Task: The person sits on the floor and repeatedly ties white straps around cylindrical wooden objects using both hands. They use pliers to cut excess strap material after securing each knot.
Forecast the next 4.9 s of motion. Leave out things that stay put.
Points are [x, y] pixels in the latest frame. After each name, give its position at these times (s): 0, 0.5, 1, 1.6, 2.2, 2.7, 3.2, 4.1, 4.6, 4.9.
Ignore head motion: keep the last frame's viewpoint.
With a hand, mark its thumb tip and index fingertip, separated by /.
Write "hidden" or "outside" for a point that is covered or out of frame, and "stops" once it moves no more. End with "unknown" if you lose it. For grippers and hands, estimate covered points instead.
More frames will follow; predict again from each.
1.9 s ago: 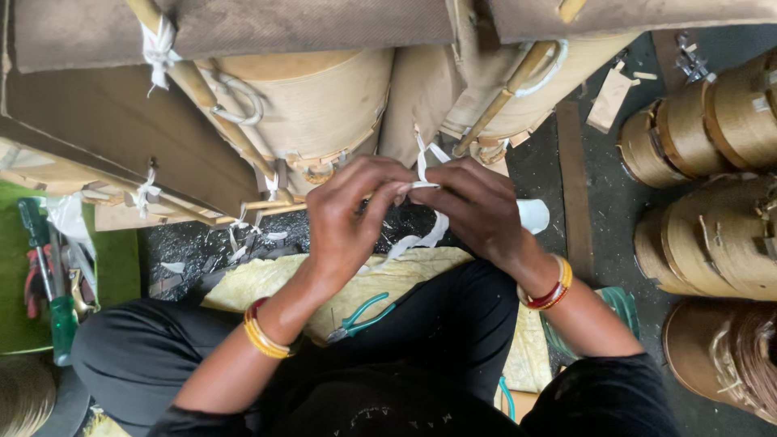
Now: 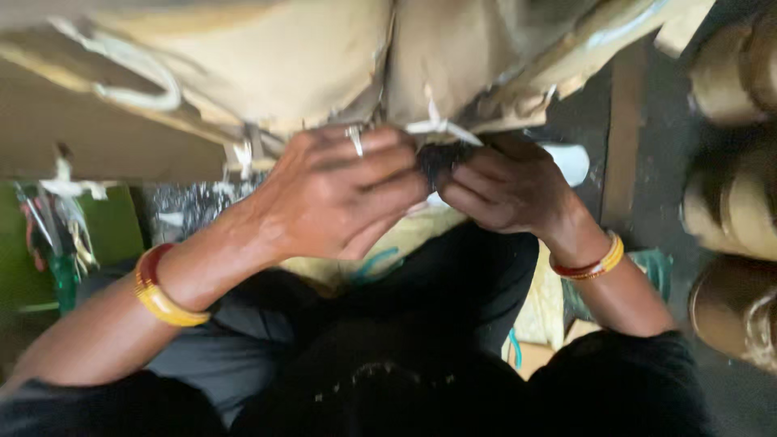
teal-handled pliers: [374, 263] [394, 253] [413, 243] [495, 142] [505, 112] [512, 102] [497, 142] [419, 289] stops
long white strap: [439, 164] hidden hidden [442, 117] [426, 187] [429, 195] [411, 221] [434, 236] [420, 201] [423, 200]
right hand: [455, 186]/[456, 184] [356, 251]/[351, 238] [402, 252]/[401, 232] [473, 177]/[475, 150] [473, 160]/[487, 119] [471, 156]/[473, 117] [455, 200]/[455, 212] [478, 173]/[470, 167] [441, 119]/[433, 110] [450, 115]/[438, 105]

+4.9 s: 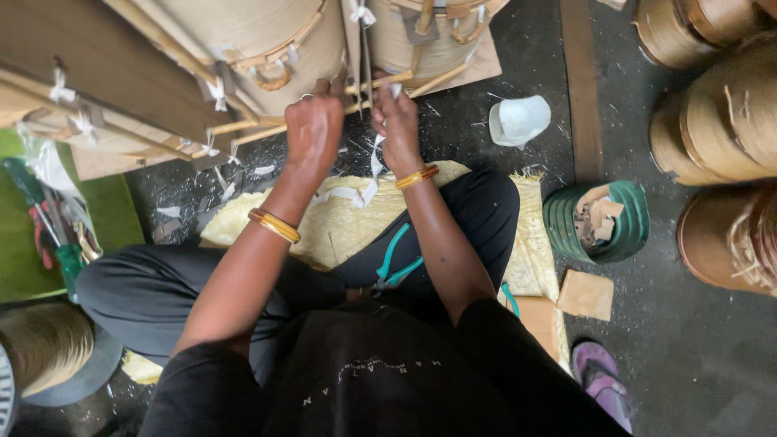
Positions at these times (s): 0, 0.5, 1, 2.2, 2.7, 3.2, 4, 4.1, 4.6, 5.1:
long white strap: [374, 168] [362, 186] [378, 163] [331, 148] [365, 160] [366, 155] [353, 151] [368, 115] [365, 138] [356, 105]
left hand: [328, 102]/[332, 82] [385, 93]/[381, 70] [397, 84]/[388, 80] [345, 79]/[338, 85] [329, 82]/[327, 71] [340, 80]/[339, 73] [329, 76]/[330, 64] [341, 87]/[335, 83] [333, 112]/[339, 104] [349, 115]/[347, 99]
right hand: [384, 83]/[373, 77] [376, 87]/[379, 65] [395, 73]/[382, 70] [360, 94]/[360, 106] [369, 102]/[367, 88] [357, 108]/[357, 105] [363, 114]/[356, 109] [367, 107]/[374, 103] [381, 93]/[376, 92] [372, 98]/[356, 101]

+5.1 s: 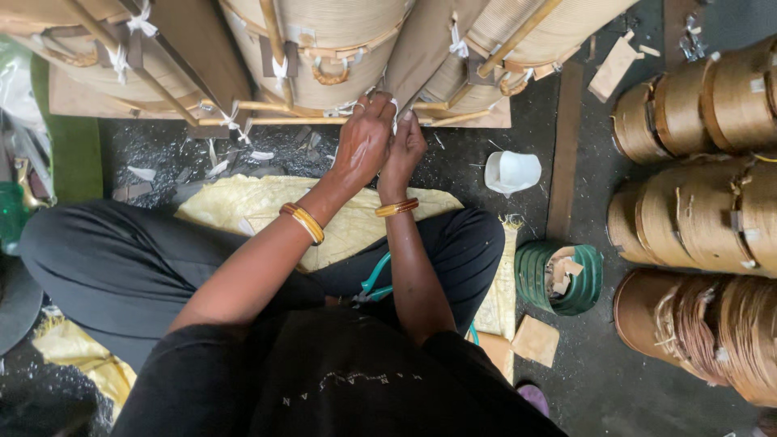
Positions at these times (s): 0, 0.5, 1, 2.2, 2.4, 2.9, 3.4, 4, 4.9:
long white strap: [395, 118] [397, 140] [405, 145] [383, 124] [384, 127] [394, 136] [396, 125] [395, 139] [390, 126]
left hand: [388, 124]/[391, 110] [394, 131]/[400, 116] [386, 136]/[387, 127] [373, 130]/[381, 123] [372, 142]/[371, 97] [394, 141]/[396, 106] [392, 143]/[386, 104] [389, 141]/[392, 139] [388, 128]/[391, 130]
right hand: [409, 115]/[391, 113] [391, 160]/[399, 134] [404, 170]/[403, 149] [417, 126]/[415, 113] [411, 117]/[411, 111] [401, 115]/[398, 115] [412, 126]/[412, 117] [394, 140]/[392, 141] [390, 139]/[388, 133]

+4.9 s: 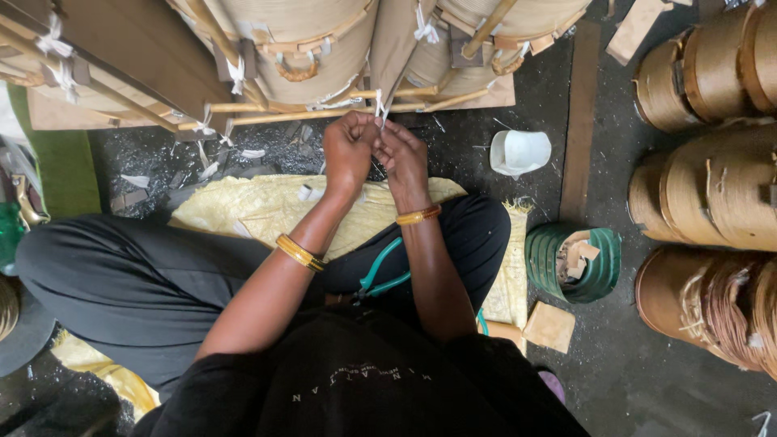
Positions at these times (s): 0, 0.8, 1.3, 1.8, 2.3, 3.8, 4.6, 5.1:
long white strap: [381, 115] [382, 118] [384, 120] [379, 129] [381, 113] [381, 162] [390, 137] [393, 157]
left hand: [377, 120]/[381, 121] [375, 131]/[369, 130] [378, 124]/[378, 127] [372, 125]/[371, 139] [368, 116]/[376, 136] [372, 122]/[375, 110] [385, 134]/[384, 127] [378, 119]/[373, 120]
right hand: [383, 128]/[381, 121] [386, 122]/[378, 121] [403, 125]/[398, 138] [392, 141]/[389, 140] [406, 127]/[396, 116] [389, 135]/[381, 128] [385, 185]/[391, 174] [410, 154]/[394, 149]

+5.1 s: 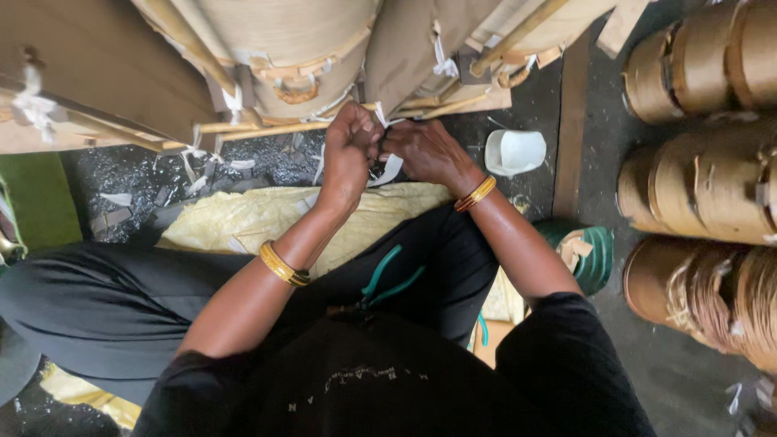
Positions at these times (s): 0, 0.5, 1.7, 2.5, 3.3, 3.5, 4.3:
teal-handled pliers: [385, 282] [385, 282] [416, 141] [433, 228] [394, 289] stops
long white strap: [391, 165] [388, 157] [378, 193] [366, 194] [395, 172] [394, 165] [388, 131]
left hand: [375, 128]/[371, 130] [379, 133]/[372, 131] [389, 130]/[394, 133] [366, 145]/[367, 152] [353, 164]/[353, 163] [400, 126]/[396, 111] [373, 157]/[365, 157]
right hand: [406, 159]/[390, 154] [378, 232]/[363, 222] [408, 150]/[406, 126] [427, 242]/[425, 232] [403, 135]/[396, 135] [393, 109]/[385, 103] [382, 132]/[379, 137]

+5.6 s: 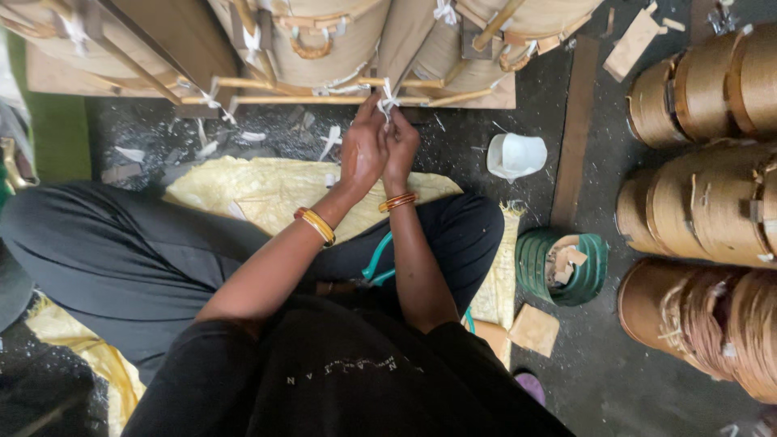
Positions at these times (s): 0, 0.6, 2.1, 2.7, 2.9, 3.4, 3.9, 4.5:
long white strap: [387, 109] [393, 119] [377, 123] [385, 129] [380, 116] [364, 121] [376, 123] [374, 151]
left hand: [383, 124]/[386, 110] [385, 137]/[386, 132] [377, 138]/[371, 139] [360, 121]/[362, 126] [354, 123]/[360, 130] [350, 122]/[357, 129] [374, 134]/[374, 129] [367, 129]/[369, 111]
right hand: [387, 119]/[388, 100] [394, 137]/[392, 129] [392, 132]/[384, 131] [406, 130]/[407, 138] [421, 112]/[417, 124] [389, 128]/[390, 126] [388, 132]/[381, 124] [385, 134]/[382, 131]

